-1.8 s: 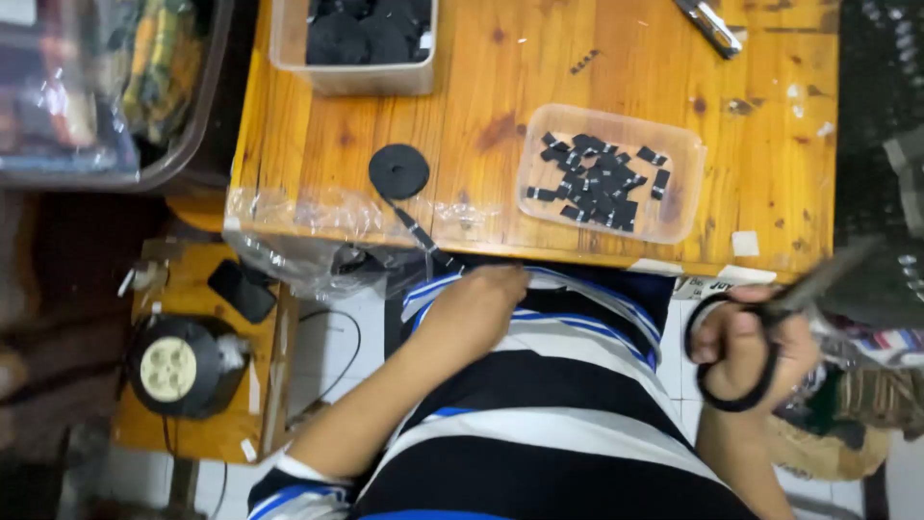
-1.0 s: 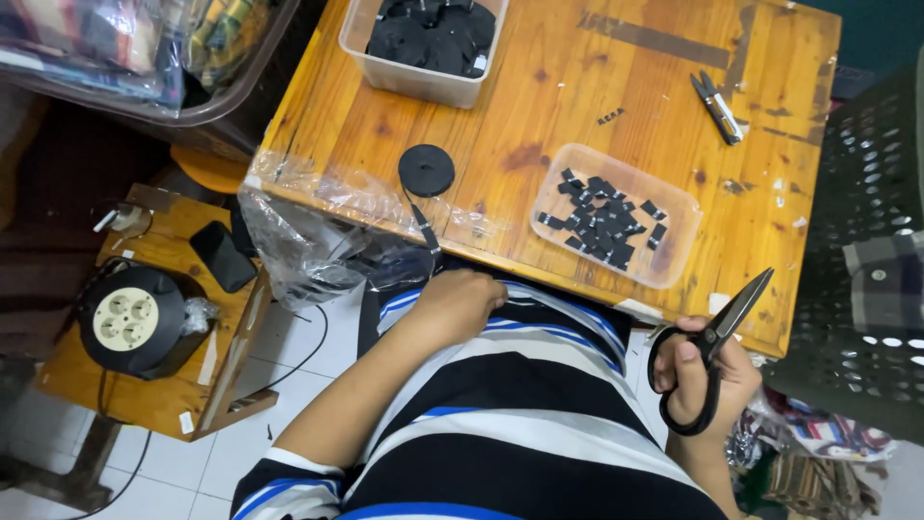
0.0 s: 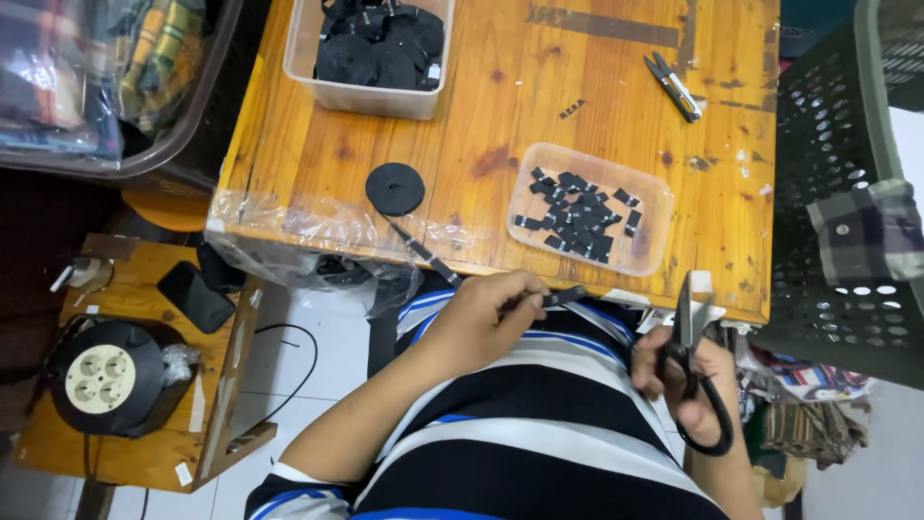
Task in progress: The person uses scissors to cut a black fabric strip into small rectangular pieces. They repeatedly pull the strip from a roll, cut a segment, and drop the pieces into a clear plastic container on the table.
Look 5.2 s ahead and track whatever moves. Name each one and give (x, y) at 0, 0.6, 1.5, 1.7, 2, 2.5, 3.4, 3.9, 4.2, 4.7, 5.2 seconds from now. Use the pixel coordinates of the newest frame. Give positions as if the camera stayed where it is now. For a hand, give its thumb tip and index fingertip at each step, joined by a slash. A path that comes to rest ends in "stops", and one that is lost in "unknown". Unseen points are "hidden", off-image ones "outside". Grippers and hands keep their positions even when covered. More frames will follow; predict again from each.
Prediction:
large black scissors: (689, 361) (631, 317) (623, 306) (620, 302) (621, 302) (617, 302) (613, 301) (617, 299) (648, 295) (670, 275) (642, 256)
left hand: (539, 302)/(542, 309) (555, 237)/(560, 220) (565, 243)/(566, 225) (564, 240)/(565, 221) (565, 245)/(569, 228) (563, 245)/(565, 229) (561, 242)/(565, 226) (562, 238)/(563, 224) (559, 234)/(559, 214) (521, 235)/(530, 215) (562, 276)/(562, 242)
right hand: (683, 411)/(642, 347) (627, 342)/(595, 316) (629, 315)/(585, 303) (627, 303)/(587, 303) (625, 304)/(585, 303) (618, 302)/(583, 306) (619, 303)/(586, 310) (628, 301)/(591, 311) (705, 309)/(612, 286) (627, 275)/(633, 255) (575, 277)/(605, 244)

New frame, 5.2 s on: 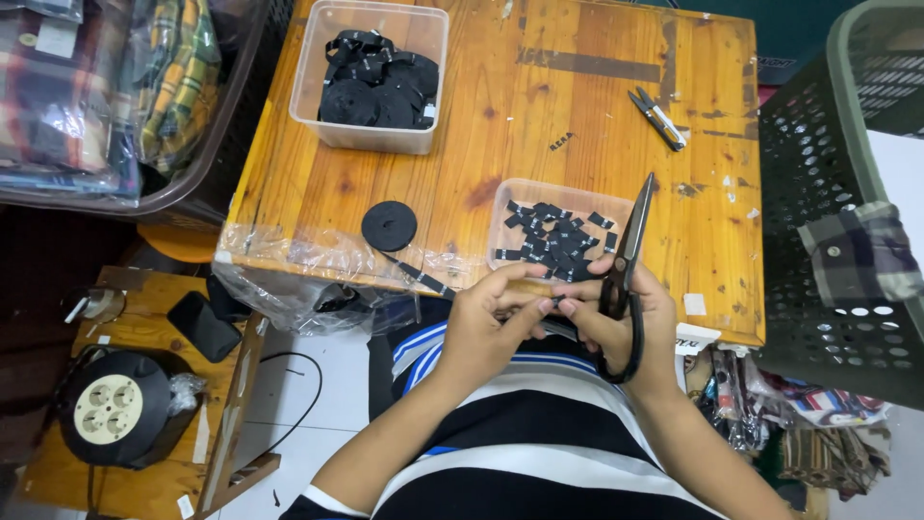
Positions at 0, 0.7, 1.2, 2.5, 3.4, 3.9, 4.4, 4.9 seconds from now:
large black scissors: (624, 285) (661, 303) (622, 357) (595, 336) (595, 337) (596, 337) (595, 333) (612, 321)
left hand: (547, 306)/(547, 273) (532, 298)/(539, 293) (534, 279)/(536, 278) (535, 285)/(541, 276) (538, 285)/(546, 279) (538, 284)/(546, 278) (537, 279)/(545, 271) (525, 271)/(530, 260)
right hand: (561, 306)/(589, 273) (615, 317)/(613, 268) (584, 367)/(575, 331) (584, 345)/(565, 332) (595, 348)/(567, 335) (603, 343)/(567, 333) (597, 335)/(568, 336) (645, 338)/(584, 319)

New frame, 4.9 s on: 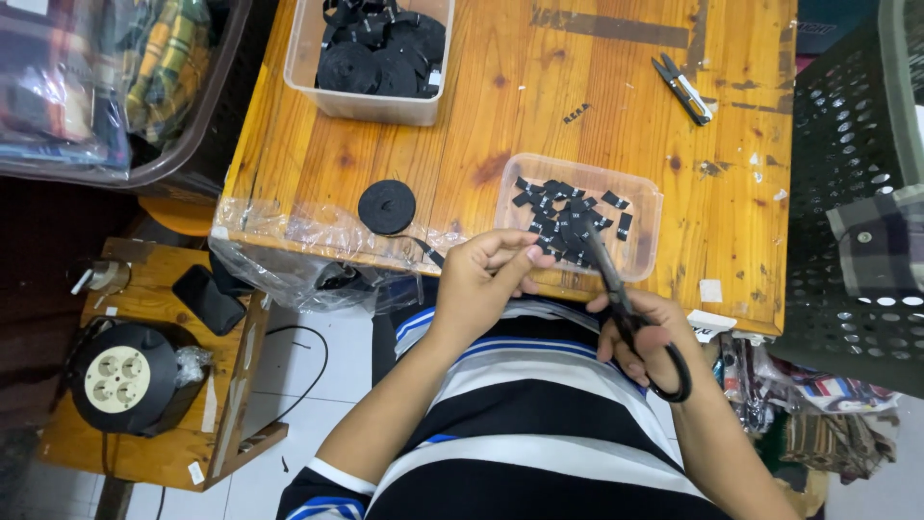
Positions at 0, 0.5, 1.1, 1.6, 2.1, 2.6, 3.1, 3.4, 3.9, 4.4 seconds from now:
large black scissors: (625, 308) (676, 293) (645, 279) (648, 254) (730, 242) (725, 244) (696, 315) (649, 356) (642, 342) (616, 332)
roll of black fabric strip: (387, 208) (388, 208) (388, 205) (384, 206) (402, 197) (416, 183) stops
shallow clear plastic container of cut pieces: (577, 215) (572, 221) (554, 220) stops
left hand: (535, 254)/(541, 242) (505, 246)/(511, 233) (553, 289)/(559, 280) (528, 275)/(516, 237) (447, 248)/(423, 192) (577, 302)/(580, 232) (569, 277)/(576, 268) (560, 261)/(563, 242) (560, 258)/(566, 252) (566, 262)/(570, 256)
right hand: (661, 328)/(595, 305) (647, 290)/(644, 279) (585, 298)/(607, 267) (587, 266)/(620, 234) (659, 242)/(708, 217) (661, 257)/(694, 227) (662, 374)/(658, 280) (609, 387)/(604, 319) (607, 365)/(603, 294) (603, 339)/(577, 312)

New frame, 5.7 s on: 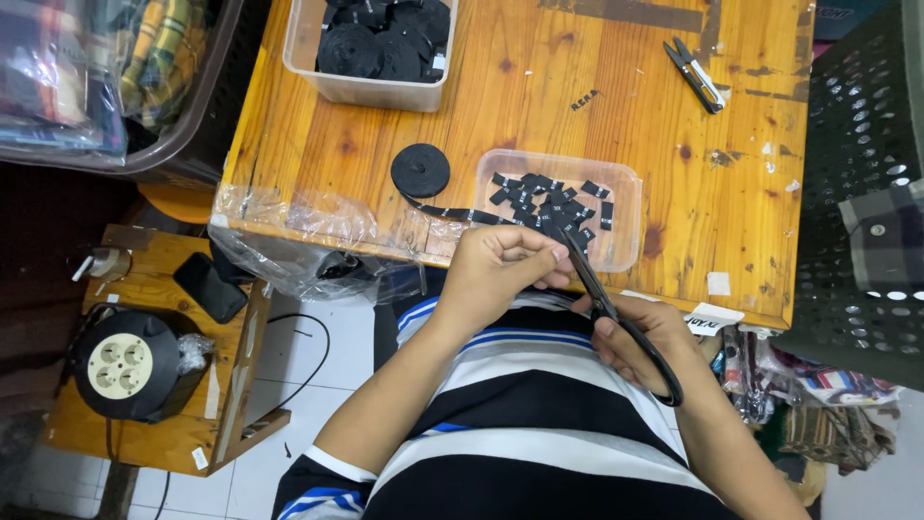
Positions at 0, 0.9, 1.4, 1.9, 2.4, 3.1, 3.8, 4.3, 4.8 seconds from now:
large black scissors: (608, 312) (649, 272) (684, 260) (648, 325) (619, 321) (607, 305) stops
left hand: (564, 255)/(571, 251) (590, 295)/(588, 270) (571, 277)/(578, 265) (548, 248)/(550, 234) (560, 254)/(560, 242) (554, 247)/(556, 240) (556, 250)/(557, 241) (562, 243)/(565, 232) (563, 246)/(565, 234)
right hand: (597, 323)/(578, 310) (589, 287)/(612, 253) (617, 269)/(653, 238) (603, 358)/(601, 296) (593, 341)/(577, 313) (596, 315)/(569, 301) (591, 313)/(573, 309) stops

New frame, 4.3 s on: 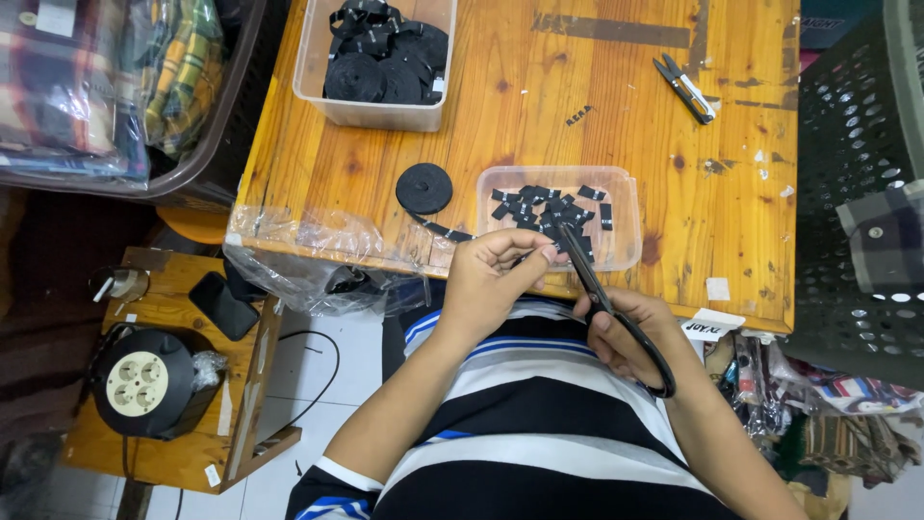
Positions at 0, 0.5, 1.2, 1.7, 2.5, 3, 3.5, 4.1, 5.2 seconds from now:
large black scissors: (606, 308) (606, 307) (658, 244) (656, 218) (611, 321) (604, 309) (599, 309) (614, 305) (565, 314)
left hand: (558, 253)/(561, 242) (559, 255)/(561, 244) (563, 257)/(562, 244) (546, 259)/(548, 248) (553, 252)/(557, 246) (558, 253)/(561, 251) (552, 251)/(557, 248) (530, 238)/(515, 199) (216, 313)/(218, 311)
right hand: (592, 313)/(576, 315) (591, 318)/(577, 321) (595, 271)/(624, 238) (594, 237)/(628, 205) (596, 347)/(578, 319) (598, 317)/(569, 315) (595, 315)/(568, 315) (617, 313)/(584, 305) (553, 326)/(553, 313)

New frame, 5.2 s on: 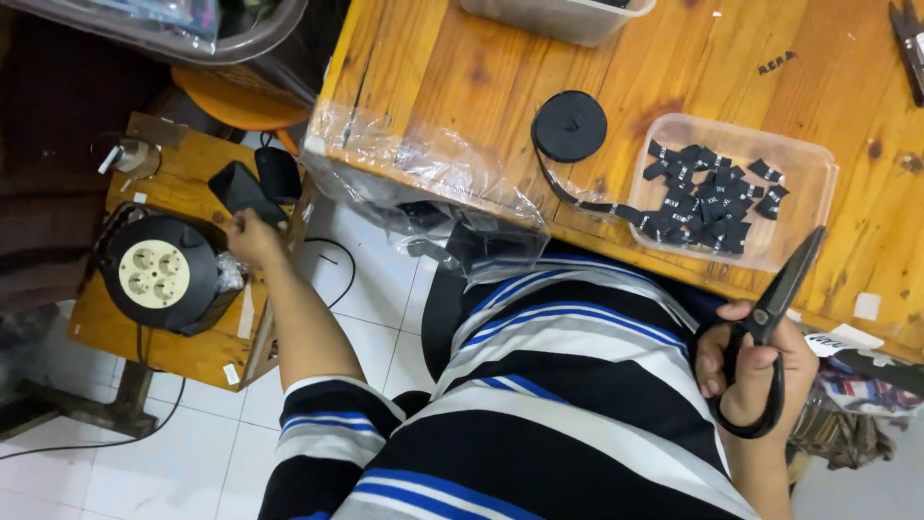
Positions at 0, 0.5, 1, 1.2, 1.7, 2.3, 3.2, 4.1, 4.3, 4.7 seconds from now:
large black scissors: (761, 329) (784, 341) (776, 336) (777, 338) (784, 338) (778, 334) (804, 346) (831, 362) (822, 383) (775, 368)
left hand: (248, 213)/(249, 211) (267, 183)/(264, 183) (269, 175)/(275, 179) (273, 169)/(275, 176) (284, 169)/(277, 176) (259, 176)/(253, 180) (55, 109)/(42, 116) (731, 237)/(720, 236) (799, 243)/(806, 237) (775, 261)/(822, 235)
right hand: (762, 349)/(722, 317) (785, 355)/(744, 319) (769, 342)/(739, 313) (768, 343)/(738, 315) (772, 344)/(743, 319) (763, 335)/(735, 313) (790, 346)/(756, 322) (806, 354)/(791, 334) (767, 411)/(773, 324) (741, 375)/(734, 326)

